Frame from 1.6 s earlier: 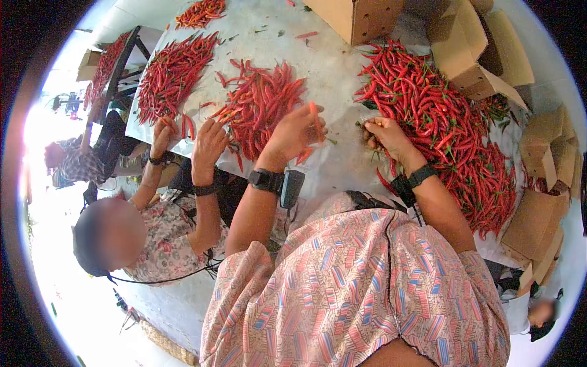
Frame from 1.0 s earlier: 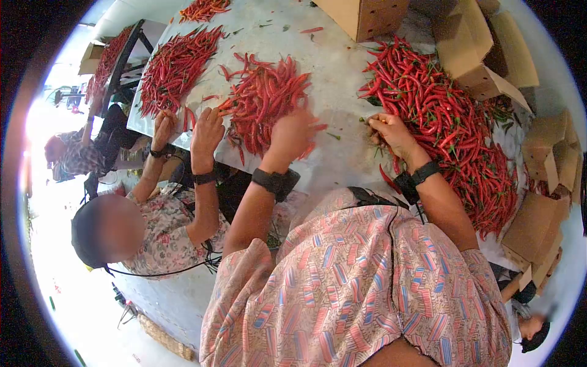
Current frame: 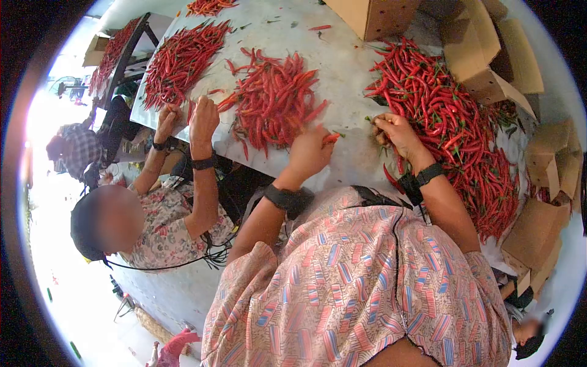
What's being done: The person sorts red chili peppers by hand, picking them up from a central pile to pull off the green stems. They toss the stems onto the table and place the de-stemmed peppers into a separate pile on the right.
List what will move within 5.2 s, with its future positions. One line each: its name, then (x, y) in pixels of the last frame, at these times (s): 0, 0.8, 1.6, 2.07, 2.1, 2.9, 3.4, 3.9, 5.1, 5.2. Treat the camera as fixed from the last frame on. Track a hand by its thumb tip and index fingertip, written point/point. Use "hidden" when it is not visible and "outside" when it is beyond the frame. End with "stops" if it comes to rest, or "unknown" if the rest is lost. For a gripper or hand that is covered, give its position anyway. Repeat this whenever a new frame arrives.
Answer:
small bunch of orange-red chili peppers: (329, 139) hidden (312, 105) (298, 91) (298, 91) (296, 85) (295, 82) (323, 92) (287, 74) (288, 73)
left hand: (326, 144)/(323, 139) (313, 102)/(298, 106) (308, 110)/(317, 104) (296, 95)/(307, 91) (296, 94)/(307, 90) (319, 71)/(301, 61) (302, 83)/(307, 85) (334, 99)/(336, 103) (297, 77)/(300, 82) (297, 72)/(302, 76)

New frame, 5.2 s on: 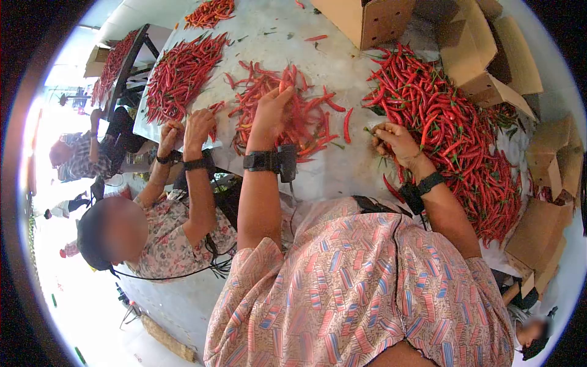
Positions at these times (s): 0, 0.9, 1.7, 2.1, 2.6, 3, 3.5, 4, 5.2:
small bunch of orange-red chili peppers: (283, 88) (328, 73) (368, 104) hidden hidden hidden (290, 77) (301, 98) (354, 98)
bunch of green chili stems: (376, 139) (377, 138) (377, 139) (377, 140) (376, 139) (376, 138) (376, 138) (377, 138) (388, 143)
left hand: (292, 87)/(297, 91) (337, 78)/(331, 82) (377, 112)/(375, 119) (337, 109)/(338, 105) (306, 91)/(299, 87) (305, 76)/(294, 79) (297, 81)/(288, 88) (308, 104)/(303, 107) (369, 107)/(365, 112)

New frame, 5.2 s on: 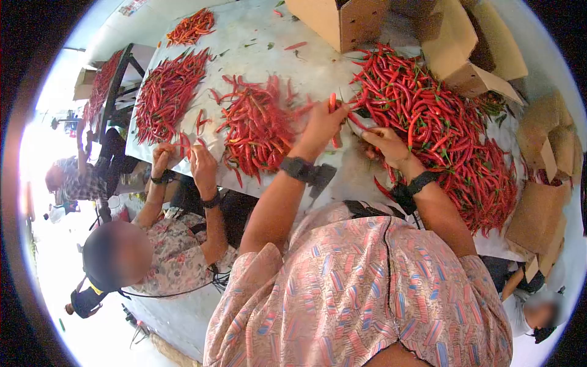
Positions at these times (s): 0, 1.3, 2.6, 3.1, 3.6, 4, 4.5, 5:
small bunch of orange-red chili peppers: (333, 104) (270, 118) (339, 115) (310, 113) (283, 112) (294, 109) (282, 110) (271, 111)
bunch of green chili stems: (371, 145) (362, 142) (367, 146) (362, 142) stops
left hand: (349, 111)/(345, 116) (281, 125)/(280, 119) (349, 118)/(344, 126) (305, 93)/(297, 94) (288, 117)/(282, 116) (302, 115)/(306, 117) (257, 114)/(246, 116) (281, 113)/(285, 110)

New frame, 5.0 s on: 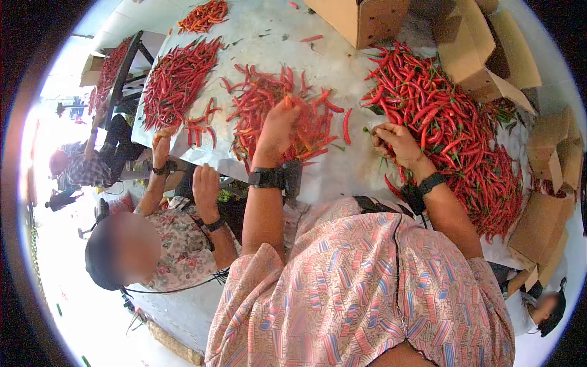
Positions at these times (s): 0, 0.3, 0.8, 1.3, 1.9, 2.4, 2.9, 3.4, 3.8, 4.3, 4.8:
small bunch of orange-red chili peppers: (288, 103) (311, 103) (350, 102) (374, 96) hidden hidden hidden (311, 93) (295, 97) (299, 100) hidden
left hand: (299, 106)/(303, 102) (323, 108)/(327, 105) (362, 115)/(356, 114) (381, 109)/(373, 107) (289, 87)/(281, 85) (295, 82)/(282, 82) (311, 88)/(302, 88) (322, 100)/(323, 106) (309, 104)/(310, 106) (307, 104)/(311, 100) (327, 111)/(315, 113)

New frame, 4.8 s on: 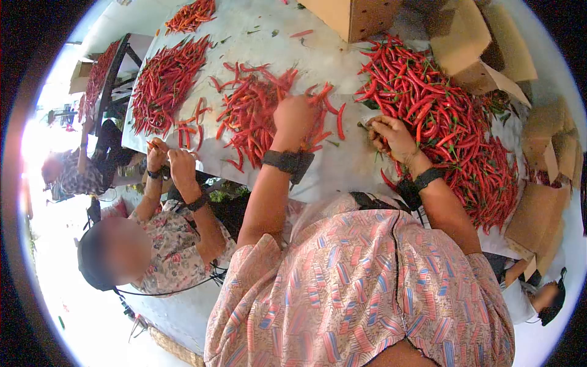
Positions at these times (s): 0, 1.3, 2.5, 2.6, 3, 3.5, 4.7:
small bunch of orange-red chili peppers: hidden (311, 100) (336, 136) (337, 138) hidden hidden hidden
bunch of green chili stems: (371, 133) (367, 121) (369, 130) (366, 129) hidden hidden hidden
long red chili pepper: (340, 121) (340, 121) (341, 109) (346, 113) (358, 128) (363, 133) (365, 140)
handful of red chili peppers: hidden (380, 132) (378, 143) stops
left hand: (316, 105)/(305, 107) (319, 106)/(323, 105) (343, 122)/(342, 125) (344, 125)/(344, 127) (349, 137)/(348, 130) (306, 114)/(298, 115) (340, 129)/(337, 130)
right hand: (373, 123)/(369, 125) (366, 113)/(359, 115) (366, 119)/(365, 122) (364, 121)/(363, 122) (359, 120)/(362, 120) (364, 120)/(362, 121) (363, 129)/(360, 128)

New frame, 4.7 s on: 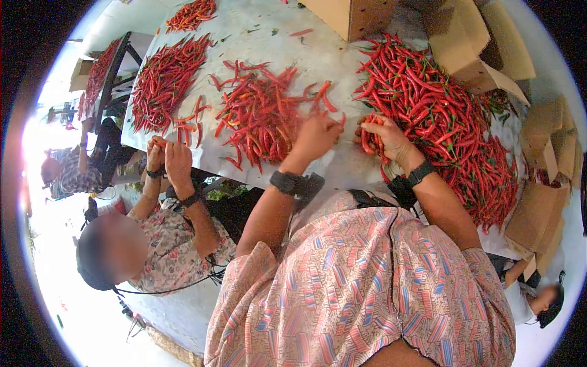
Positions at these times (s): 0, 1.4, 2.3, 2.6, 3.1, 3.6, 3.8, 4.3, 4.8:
handful of red chili peppers: (374, 139) (369, 140) (368, 141) (366, 144) (377, 141) (346, 149) (327, 146) stops
left hand: (339, 126)/(337, 127) (312, 113)/(306, 108) (344, 136)/(339, 139) (346, 142)/(339, 140) (316, 145)/(313, 140) (327, 147)/(324, 143) (322, 150)/(323, 140) (314, 146)/(315, 138) (338, 136)/(335, 123)
right hand: (363, 125)/(360, 125) (364, 125)/(361, 123) (360, 124)/(359, 123) (355, 129)/(354, 128) (370, 123)/(369, 122) (344, 136)/(334, 134) (338, 134)/(329, 132) (365, 129)/(363, 120) (354, 124)/(353, 126)

